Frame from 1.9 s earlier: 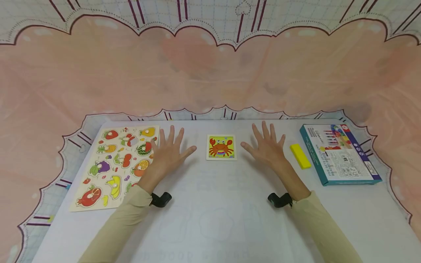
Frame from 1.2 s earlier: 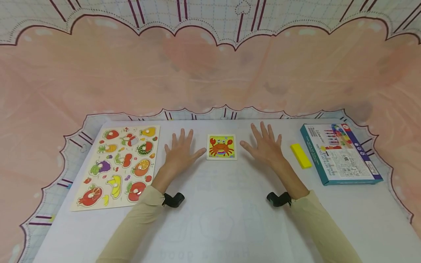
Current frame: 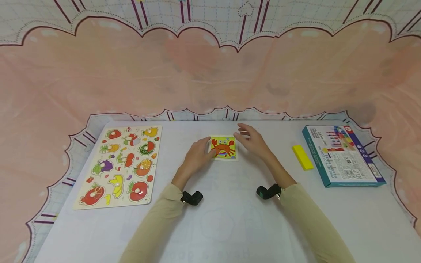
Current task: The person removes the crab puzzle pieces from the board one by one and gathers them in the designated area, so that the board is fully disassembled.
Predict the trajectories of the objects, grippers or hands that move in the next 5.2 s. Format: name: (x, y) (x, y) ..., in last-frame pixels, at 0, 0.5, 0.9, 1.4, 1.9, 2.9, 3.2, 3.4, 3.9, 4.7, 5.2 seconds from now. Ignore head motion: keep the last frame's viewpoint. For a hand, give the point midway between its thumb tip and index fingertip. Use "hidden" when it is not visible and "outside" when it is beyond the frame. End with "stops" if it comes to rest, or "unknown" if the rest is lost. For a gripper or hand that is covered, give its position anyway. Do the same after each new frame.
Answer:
right hand: (231, 129) (221, 136) (217, 138) (214, 139) (213, 140) (210, 141) stops

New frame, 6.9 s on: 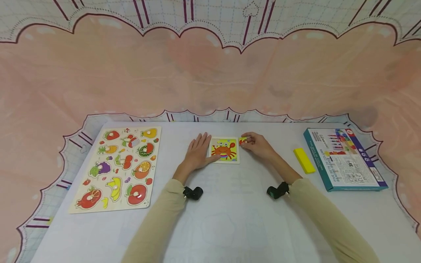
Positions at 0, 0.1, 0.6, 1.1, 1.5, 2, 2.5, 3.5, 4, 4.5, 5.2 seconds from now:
right hand: (237, 141) (237, 141) (236, 142) (237, 140) (237, 139) (225, 140) (217, 140) (215, 144) stops

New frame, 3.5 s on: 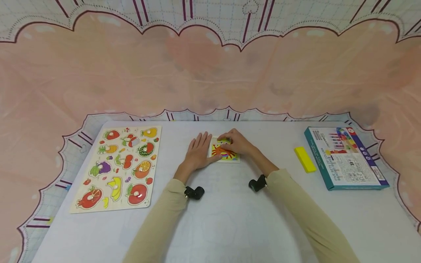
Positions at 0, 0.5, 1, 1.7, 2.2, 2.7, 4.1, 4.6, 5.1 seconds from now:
crab eyes puzzle piece: (224, 142) (224, 142) (224, 141) (224, 142) (224, 141) (224, 141) (223, 140) (224, 138) (244, 136)
right hand: (215, 143) (215, 144) (215, 143) (215, 143) (215, 143) (216, 143) (217, 141) (217, 140) (236, 135)

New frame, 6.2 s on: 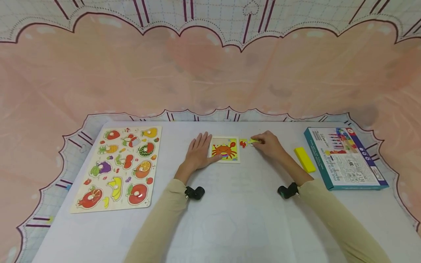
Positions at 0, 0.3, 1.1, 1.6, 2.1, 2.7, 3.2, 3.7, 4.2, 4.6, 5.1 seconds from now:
right hand: (248, 141) (248, 142) (229, 143) (225, 145) (225, 145) (225, 146) (224, 145) (224, 145) (222, 148) stops

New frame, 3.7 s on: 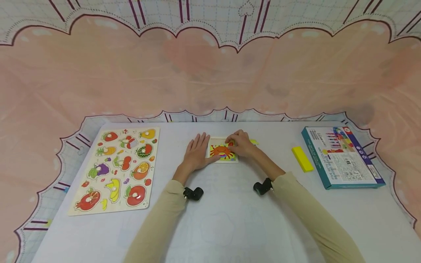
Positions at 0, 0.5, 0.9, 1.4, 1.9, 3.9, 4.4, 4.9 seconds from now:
crab right-claw puzzle piece: (231, 143) (229, 145) (228, 145) (229, 144) (233, 140) (266, 141) stops
right hand: (222, 146) (220, 148) (220, 149) (219, 148) (226, 141) (257, 138) (226, 144) (214, 146)

